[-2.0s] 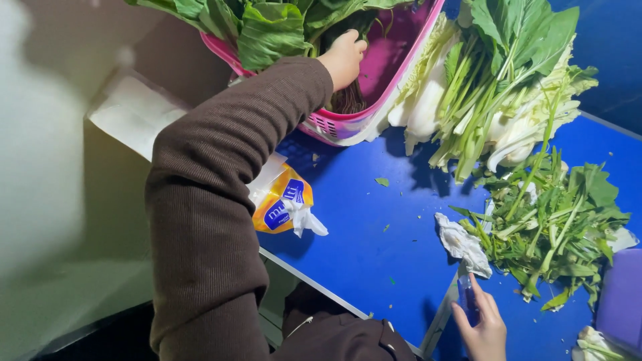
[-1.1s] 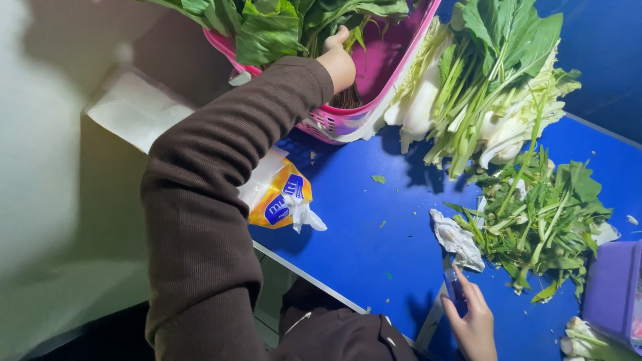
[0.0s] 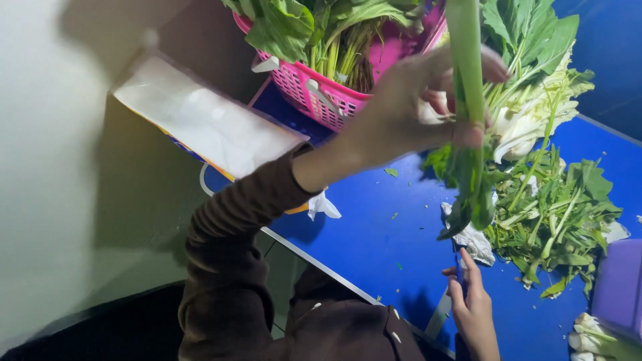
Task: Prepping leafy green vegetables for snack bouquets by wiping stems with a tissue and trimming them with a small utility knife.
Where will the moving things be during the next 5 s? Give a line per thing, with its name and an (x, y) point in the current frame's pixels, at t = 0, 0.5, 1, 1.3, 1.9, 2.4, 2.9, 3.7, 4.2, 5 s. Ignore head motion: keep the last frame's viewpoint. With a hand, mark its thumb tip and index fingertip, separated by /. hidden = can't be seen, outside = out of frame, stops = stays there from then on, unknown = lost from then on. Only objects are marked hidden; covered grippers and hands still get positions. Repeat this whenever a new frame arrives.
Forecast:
small blue-handled knife: (460, 269) (495, 273) (473, 259) (472, 258) (475, 259) (467, 255) (475, 257) (466, 246) (469, 238) (464, 229)
leafy green stalk: (467, 110) (440, 218) (408, 219) (408, 218) (409, 220) (406, 211) (405, 220) (394, 216) (404, 195) (406, 215)
left hand: (480, 136)/(496, 83) (449, 228)/(470, 207) (447, 236)/(455, 212) (451, 227)/(449, 218) (456, 228)/(448, 222) (444, 222)/(446, 201) (448, 232)/(445, 214) (439, 221)/(437, 210) (435, 198)/(431, 195) (448, 217)/(449, 208)
right hand: (454, 279)/(463, 252) (490, 281)/(501, 265) (471, 273)/(483, 263) (471, 269)/(481, 262) (473, 269)/(477, 266) (465, 266)/(468, 263) (473, 265)/(476, 260) (463, 252)/(462, 251) (468, 248)/(468, 249) (464, 241)/(464, 242)

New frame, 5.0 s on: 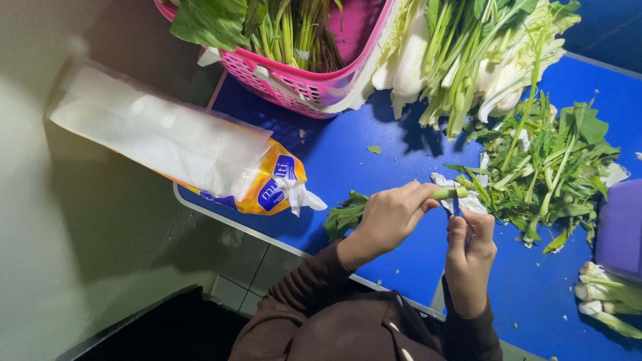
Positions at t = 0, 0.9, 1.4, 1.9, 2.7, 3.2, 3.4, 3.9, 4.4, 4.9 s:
small blue-handled knife: (456, 209) (441, 197) (353, 117) (377, 126) (481, 222) (469, 230) (473, 235) (459, 231) (469, 198) (521, 214)
crumpled white tissue: (465, 201) (465, 201) (465, 201) (465, 201) (465, 201) (465, 201) (465, 201) (465, 201) (455, 190) (497, 194)
leafy green stalk: (391, 204) (372, 208) (351, 199) (362, 201) (400, 213) (393, 210) (389, 185) (370, 161) (389, 193) (396, 180)
single green leaf with stem: hidden hidden hidden hidden (426, 235) (426, 250) (423, 253) (412, 233) (378, 173) (378, 173)
small green stem stub: (462, 192) (368, 106) (378, 107) (385, 107) hidden hidden hidden hidden hidden hidden
left hand: (437, 200)/(436, 189) (403, 200)/(409, 199) (356, 197)/(369, 194) (367, 199)/(380, 197) (429, 213)/(427, 203) (420, 204)/(439, 197) (411, 195)/(438, 194) (401, 163)/(418, 154) (409, 203)/(445, 185) (429, 182)/(430, 178)
right hand: (457, 221)/(458, 222) (423, 191)/(434, 170) (374, 125)/(360, 106) (397, 136)/(386, 116) (459, 214)/(456, 194) (439, 220)/(442, 201) (438, 225)/(455, 215) (466, 200)/(460, 195) (452, 205)/(470, 189) (503, 202)/(509, 200)

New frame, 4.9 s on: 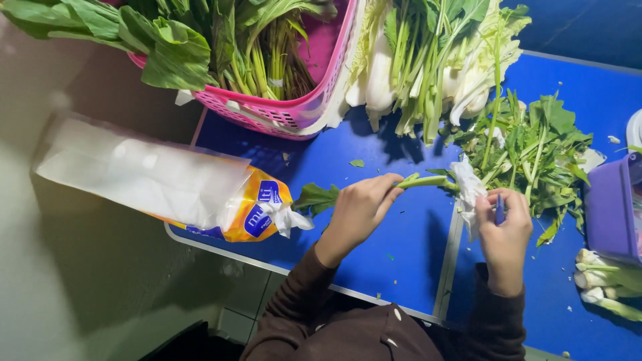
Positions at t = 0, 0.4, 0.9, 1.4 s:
small blue-handled knife: (500, 209) (530, 196) (497, 162) (495, 168)
crumpled white tissue: (468, 193) (486, 167) (472, 91) (465, 95)
leafy green stalk: (371, 191) (412, 155) (408, 142) (419, 139)
left hand: (402, 189)/(402, 185) (447, 172)/(443, 136) (437, 144)/(440, 136) (451, 142)/(448, 137)
right hand: (481, 199)/(486, 197) (494, 184)/(506, 187) (475, 157)/(456, 146) (463, 158)/(468, 163)

